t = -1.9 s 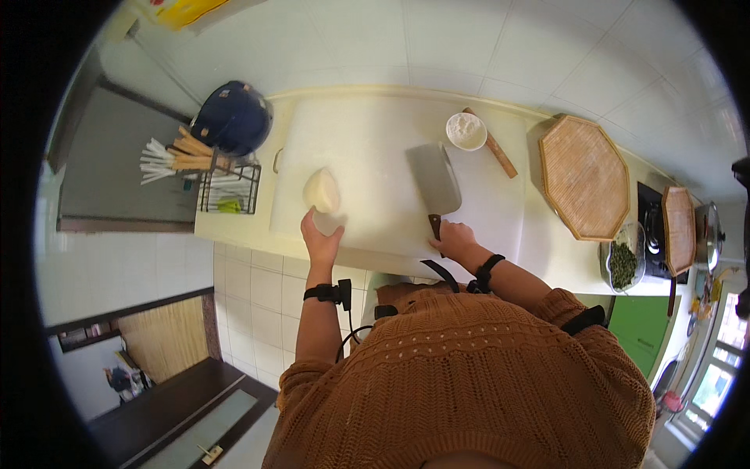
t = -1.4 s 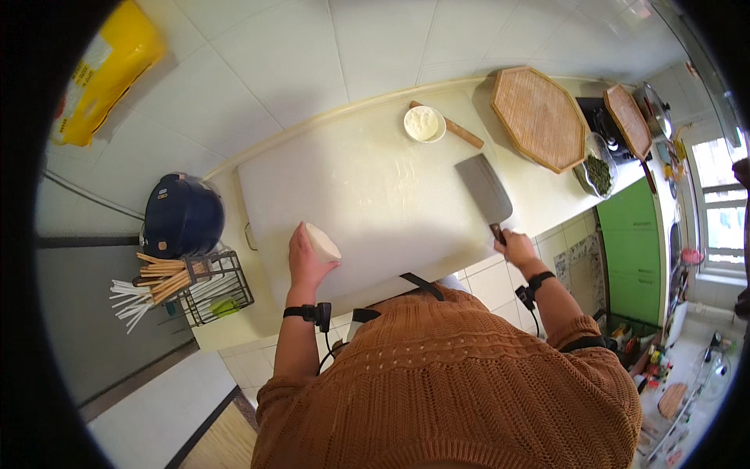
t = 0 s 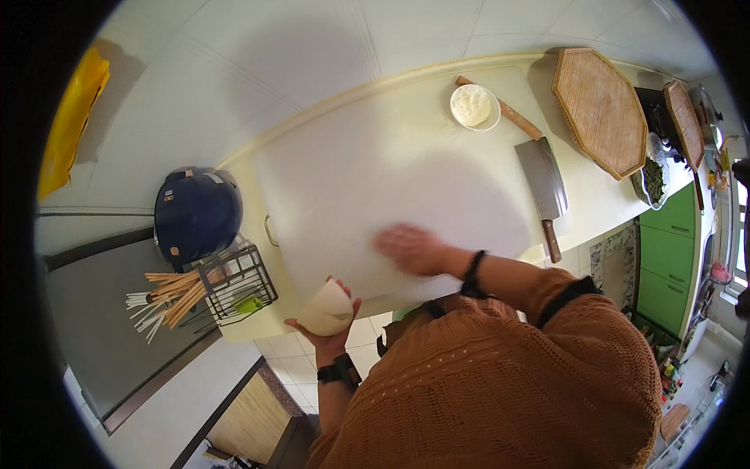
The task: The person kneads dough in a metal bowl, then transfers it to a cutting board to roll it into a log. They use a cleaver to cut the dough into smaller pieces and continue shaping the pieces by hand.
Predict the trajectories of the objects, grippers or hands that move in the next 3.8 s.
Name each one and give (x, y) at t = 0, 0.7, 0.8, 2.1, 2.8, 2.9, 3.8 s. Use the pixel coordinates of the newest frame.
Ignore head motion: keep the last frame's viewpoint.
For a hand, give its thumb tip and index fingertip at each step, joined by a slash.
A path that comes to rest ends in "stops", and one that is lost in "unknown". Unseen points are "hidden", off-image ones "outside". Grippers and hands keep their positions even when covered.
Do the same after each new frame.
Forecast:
pale dough: (327, 308) (417, 240) (417, 239) (396, 194) (398, 202) (396, 193) (385, 185)
left hand: (283, 321)/(327, 279) (335, 255)/(351, 252) (333, 255)/(348, 252) (386, 221)/(363, 195) (331, 251)/(304, 237) stops
right hand: (399, 258)/(381, 239) (381, 259)/(375, 239) (381, 261)/(375, 239) (379, 165)/(389, 166) (366, 205)/(373, 193) (356, 178)/(364, 170) (342, 154)/(346, 121)

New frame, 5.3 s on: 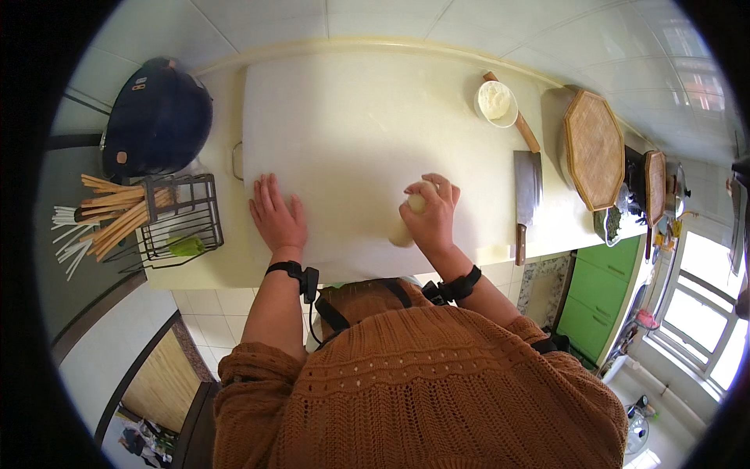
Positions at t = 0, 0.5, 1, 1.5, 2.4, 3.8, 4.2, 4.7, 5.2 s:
pale dough: (409, 217) (393, 163) (391, 212) (381, 176) (378, 190) (377, 153) (394, 222) (378, 161) (387, 185)
right hand: (406, 206)/(410, 189) (378, 130)/(386, 126) (374, 175)/(383, 174) (364, 160)/(373, 160) (360, 157)/(366, 153) (354, 100)/(368, 71) (386, 243)/(386, 205) (343, 119)/(354, 88) (347, 205)/(350, 165)

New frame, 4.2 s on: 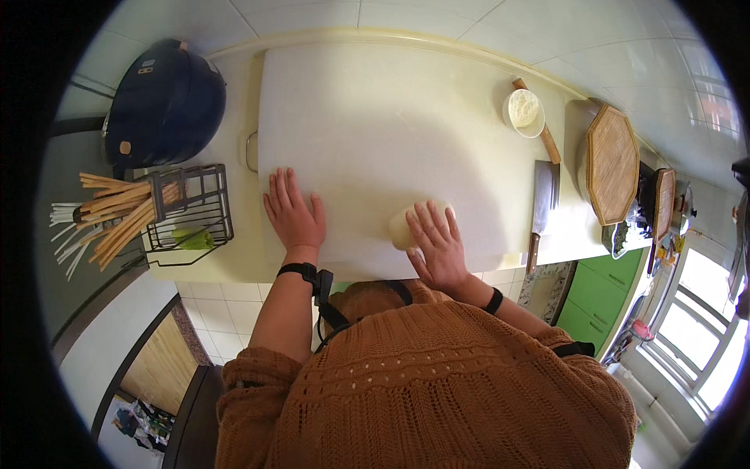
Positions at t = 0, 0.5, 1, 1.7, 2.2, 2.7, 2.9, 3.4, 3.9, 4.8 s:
pale dough: (416, 227) (402, 162) (408, 187) (415, 236) (420, 188) (414, 168) (419, 202) (395, 172) (393, 169) (398, 149)
right hand: (406, 249)/(409, 210) (368, 115)/(381, 83) (366, 204)/(371, 164) (406, 251)/(387, 227) (416, 165)/(432, 140) (404, 127)/(411, 133) (414, 180)/(422, 179) (374, 148)/(383, 146) (387, 154)/(397, 155) (375, 149)/(376, 118)

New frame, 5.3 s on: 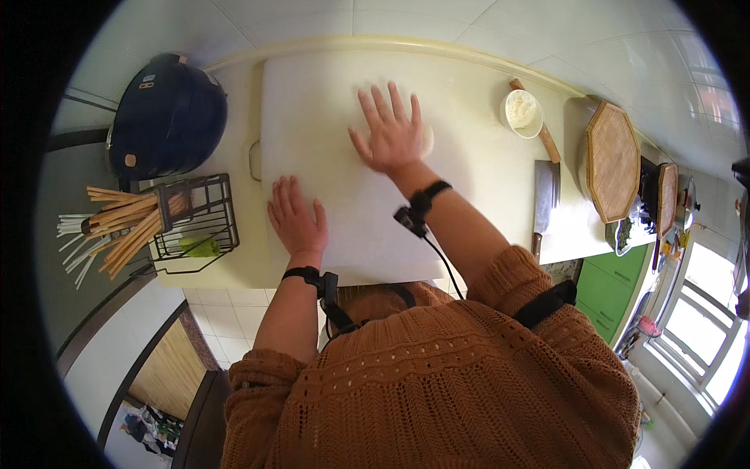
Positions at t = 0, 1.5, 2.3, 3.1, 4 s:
pale dough: (398, 145) (392, 203) (403, 209) (393, 143) (392, 126)
right hand: (354, 126)/(365, 91) (389, 208)/(394, 176) (393, 250)/(394, 212) (377, 115)/(386, 88) (385, 84)/(400, 58)

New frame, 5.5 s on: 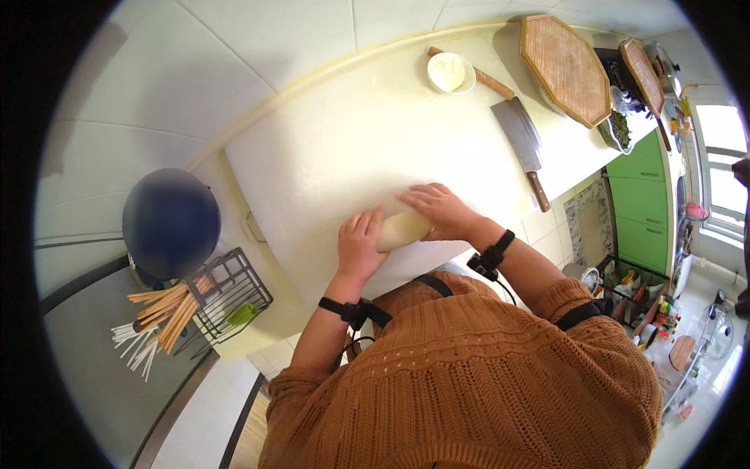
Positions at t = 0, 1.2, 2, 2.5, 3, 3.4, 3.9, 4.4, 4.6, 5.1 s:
pale dough: (400, 230) (404, 177) (398, 171) (405, 175) (405, 175) (405, 175) (405, 175) (405, 184) (404, 185) (402, 195)
cleaver with wooden handle: (520, 142) (520, 142) (522, 140) (440, 161) (413, 170) (411, 170) (411, 168) (427, 127) (448, 177) (451, 183)
left hand: (388, 245)/(377, 204) (371, 150)/(362, 140) (450, 168)/(434, 144) (319, 158)/(317, 142) (363, 106)/(372, 98) (366, 107)/(371, 106) (349, 109)/(347, 100) (375, 175)/(348, 174) (371, 180)/(339, 178) (372, 204)/(334, 190)
right hand: (420, 233)/(399, 194) (438, 199)/(437, 179) (534, 191)/(542, 179) (484, 187)/(485, 178) (451, 185)/(458, 184) (444, 184)/(450, 183) (442, 183)/(451, 182) (471, 164)/(479, 169) (487, 194)/(496, 196) (488, 198)/(496, 199)

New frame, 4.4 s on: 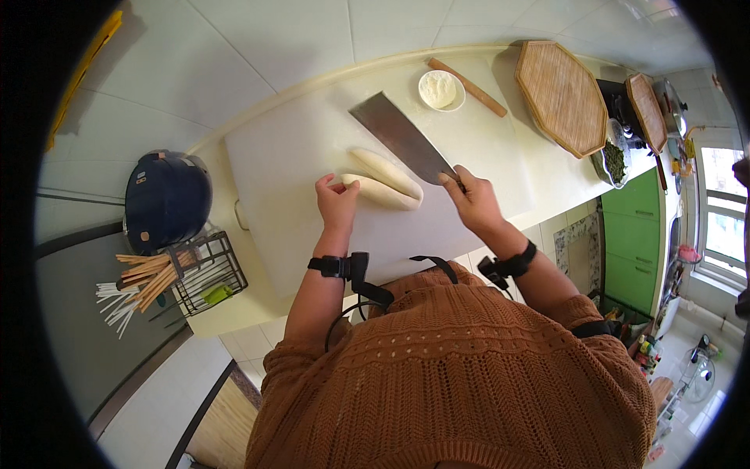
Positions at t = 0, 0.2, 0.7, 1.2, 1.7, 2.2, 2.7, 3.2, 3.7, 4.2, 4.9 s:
cleaver with wooden handle: (405, 141) (422, 190) (425, 196) (419, 200) (487, 171) (503, 159) (502, 151) stops
pale dough strip: (388, 172) (388, 172) (388, 172) (388, 172) (388, 172) (388, 172) (388, 172) (388, 172) (388, 172) (388, 172) (355, 133)
left hand: (357, 181)/(333, 177) (353, 186)/(325, 180) (350, 208)/(317, 190) (348, 203)/(319, 187) (327, 199)/(311, 187) (295, 220)/(278, 205) (296, 222)/(279, 205) (299, 220)/(281, 203) stops
right hand: (444, 180)/(453, 186) (459, 211)/(468, 215) (459, 216)/(469, 218) (451, 217)/(459, 216) (501, 212)/(505, 201) (501, 197)/(509, 180) (431, 97)/(435, 87) (370, 154)/(366, 148) (432, 112)/(433, 113) (403, 145)/(403, 132) (373, 151)/(375, 130)

